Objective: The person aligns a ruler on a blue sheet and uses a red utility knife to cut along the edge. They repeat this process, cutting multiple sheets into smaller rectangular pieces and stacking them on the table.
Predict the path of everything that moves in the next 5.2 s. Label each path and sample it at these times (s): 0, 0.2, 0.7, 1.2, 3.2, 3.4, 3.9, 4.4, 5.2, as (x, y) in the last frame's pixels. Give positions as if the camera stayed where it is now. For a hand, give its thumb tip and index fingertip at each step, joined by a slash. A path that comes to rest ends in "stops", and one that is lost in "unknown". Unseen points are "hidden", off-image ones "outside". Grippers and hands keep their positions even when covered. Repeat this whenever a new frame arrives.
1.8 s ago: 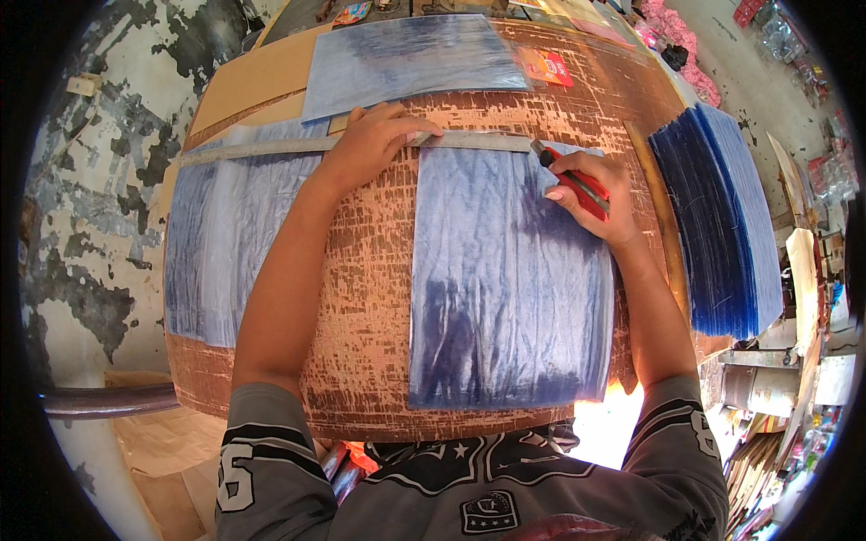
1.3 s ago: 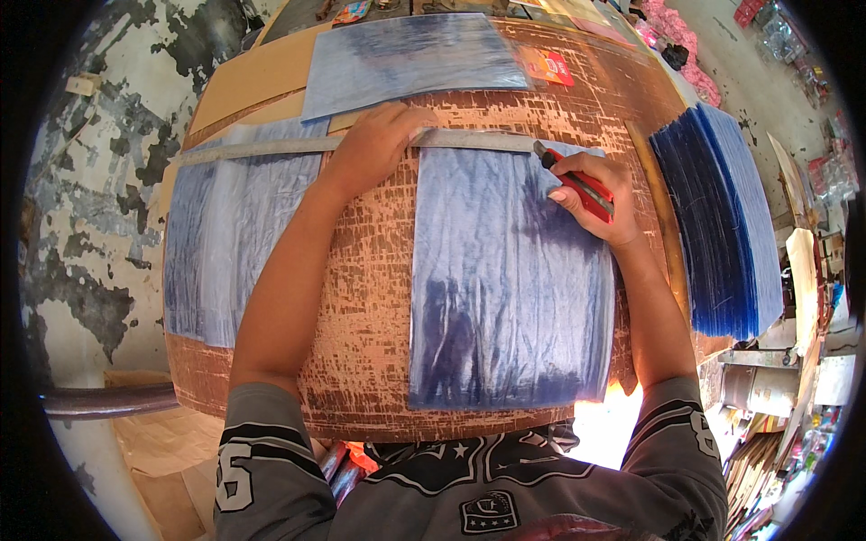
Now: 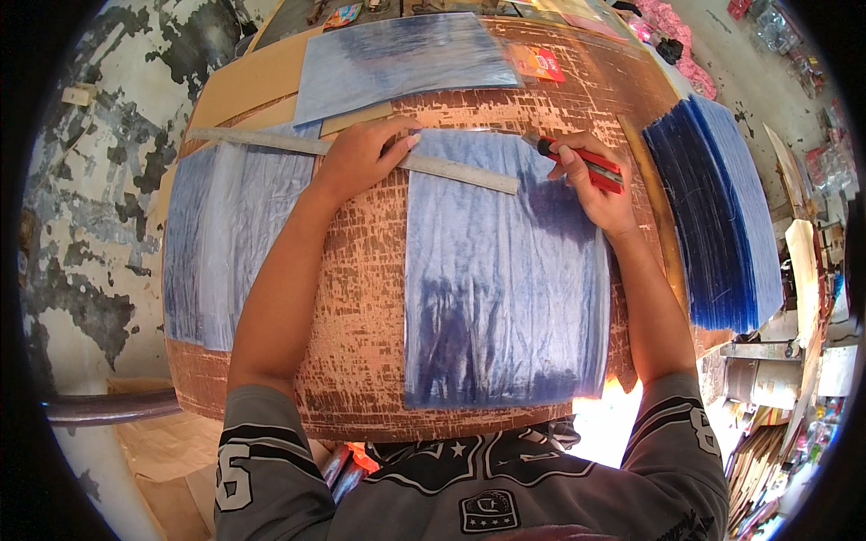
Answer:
red utility knife: (576, 161) (576, 162) (583, 159) (586, 155) (585, 158) (587, 155) (584, 154) (586, 156) (567, 133)
left hand: (414, 141)/(418, 127) (415, 141)/(418, 126) (414, 140)/(416, 126) (414, 141)/(416, 127) (414, 140)/(416, 127) (415, 140)/(417, 127) (412, 139)/(414, 127) (411, 140)/(413, 127) (385, 135)/(383, 127)
right hand: (559, 149)/(555, 151) (559, 150)/(555, 151) (565, 148)/(558, 154) (574, 140)/(561, 146) (570, 141)/(559, 151) (575, 139)/(561, 147) (568, 139)/(558, 148) (572, 140)/(562, 142) (550, 125)/(559, 110)

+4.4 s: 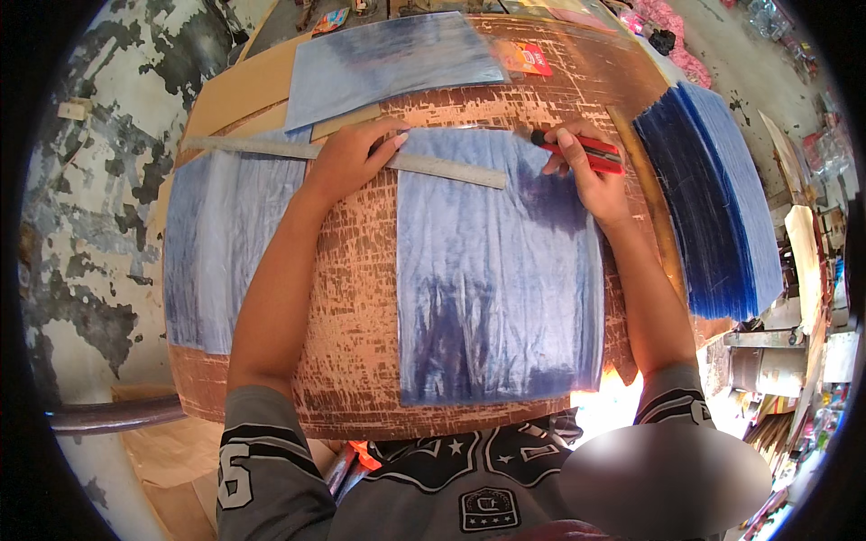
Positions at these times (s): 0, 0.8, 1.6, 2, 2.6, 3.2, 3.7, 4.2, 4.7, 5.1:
long steel ruler: (344, 154) (336, 164) (324, 226) (322, 226) (324, 223) (326, 228) (328, 230) (342, 248) (275, 294) (266, 288)
red utility knife: (574, 147) (606, 154) (605, 151) (614, 152) (623, 144) (621, 142) (605, 134) (633, 129) (605, 130) (607, 131)
left hand: (400, 140)/(402, 127) (374, 136)/(372, 129) (359, 184)/(354, 182) (360, 183)/(354, 186) (359, 187)/(351, 194) (360, 187)/(352, 193) (358, 189)/(349, 196) (368, 197)/(364, 195) (315, 273)/(306, 268) (311, 280)/(305, 274)
right hand: (558, 132)/(549, 135) (536, 118)/(546, 103) (539, 109)/(546, 99) (544, 110)/(551, 99) (547, 112)/(554, 101) (545, 116)/(557, 97) (542, 121)/(557, 93) (581, 123)/(600, 87) (583, 140)/(565, 109) (589, 139)/(586, 102)

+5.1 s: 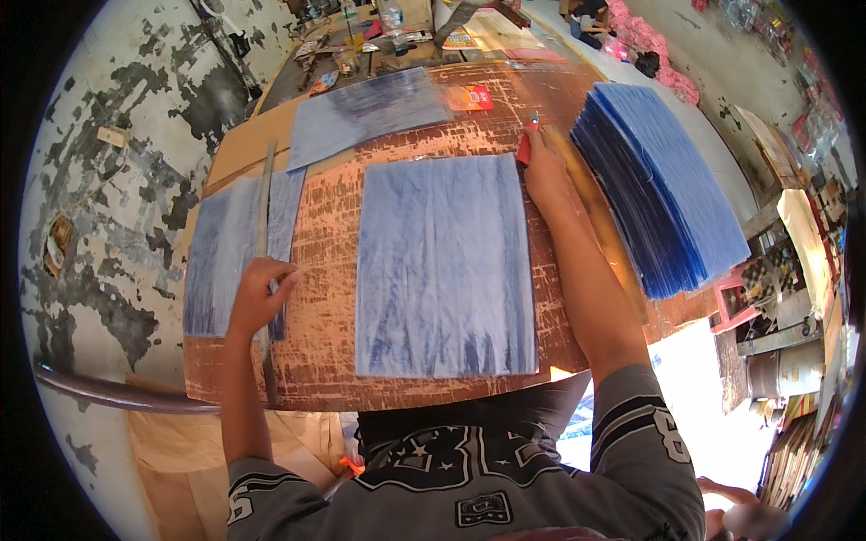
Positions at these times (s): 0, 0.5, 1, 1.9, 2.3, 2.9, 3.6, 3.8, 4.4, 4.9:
translucent blue plastic sheet: (445, 262) (445, 262) (441, 264) (427, 261) (414, 274) (413, 294) (422, 296) (415, 291) (409, 263) (407, 259)
left hand: (300, 279)/(296, 276) (439, 392)/(446, 342) (447, 383)/(455, 342) (368, 359)/(365, 320) (341, 354)/(326, 321) (336, 337)/(321, 307) (370, 231)/(361, 214) (392, 210)/(384, 197) (411, 173)/(410, 152) (374, 199)/(357, 174)
right hand: (538, 160)/(531, 128) (537, 151)/(533, 130) (502, 151)/(501, 139) (492, 170)/(501, 162) (512, 195)/(524, 191) (545, 308)/(551, 274) (492, 391)/(502, 367) (447, 407)/(455, 379) (415, 375)/(416, 355) (631, 304)/(647, 287)

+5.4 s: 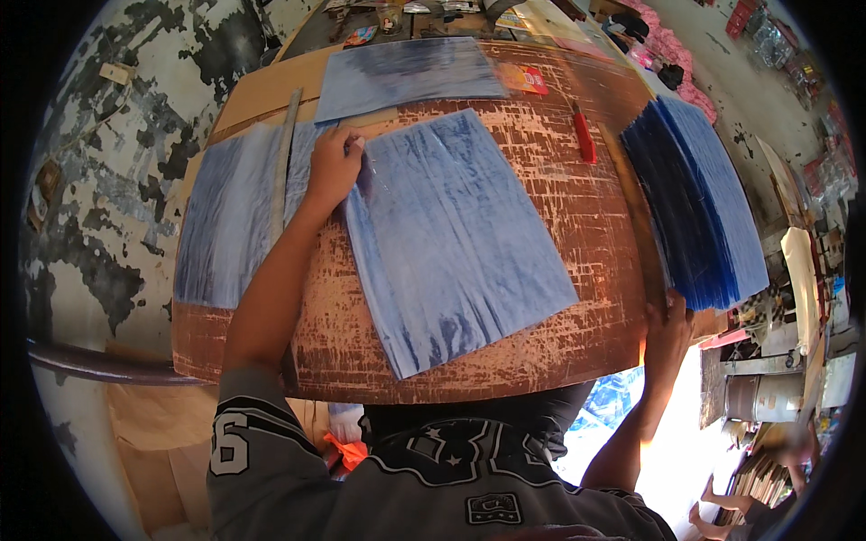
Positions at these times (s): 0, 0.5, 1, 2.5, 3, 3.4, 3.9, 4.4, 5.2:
translucent blue plastic sheet: (451, 235) (456, 240) (468, 260) stops
wide brown straightedge: (645, 227) (643, 224) (661, 231) (452, 283) (447, 277) (453, 285) (455, 287) (455, 286) (443, 264)
left hand: (362, 142)/(361, 136) (370, 149)/(370, 141) (385, 151)/(383, 140) (408, 161)/(408, 136) stops
right hand: (655, 309)/(673, 292) (656, 292)/(659, 306) (684, 305)/(670, 328) (499, 347)/(487, 357) (500, 361)/(504, 338) (499, 376)/(510, 358) (501, 378)/(512, 372) (500, 378)/(511, 370) (595, 169)/(612, 159)

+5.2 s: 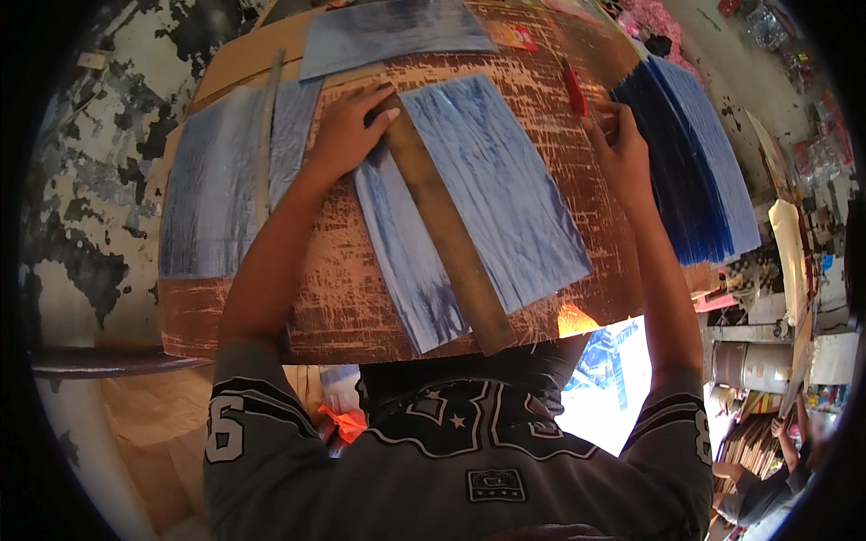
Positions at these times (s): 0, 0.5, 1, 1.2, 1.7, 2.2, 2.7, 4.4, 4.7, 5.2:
right hand: (586, 122)/(602, 114) (579, 99)/(590, 87) (584, 98)/(593, 93) (577, 98)/(588, 94) (574, 99)/(591, 95) (574, 99)/(590, 95) (577, 99)/(590, 97) (576, 103)/(588, 102) (572, 103)/(581, 101) (572, 104)/(580, 101)

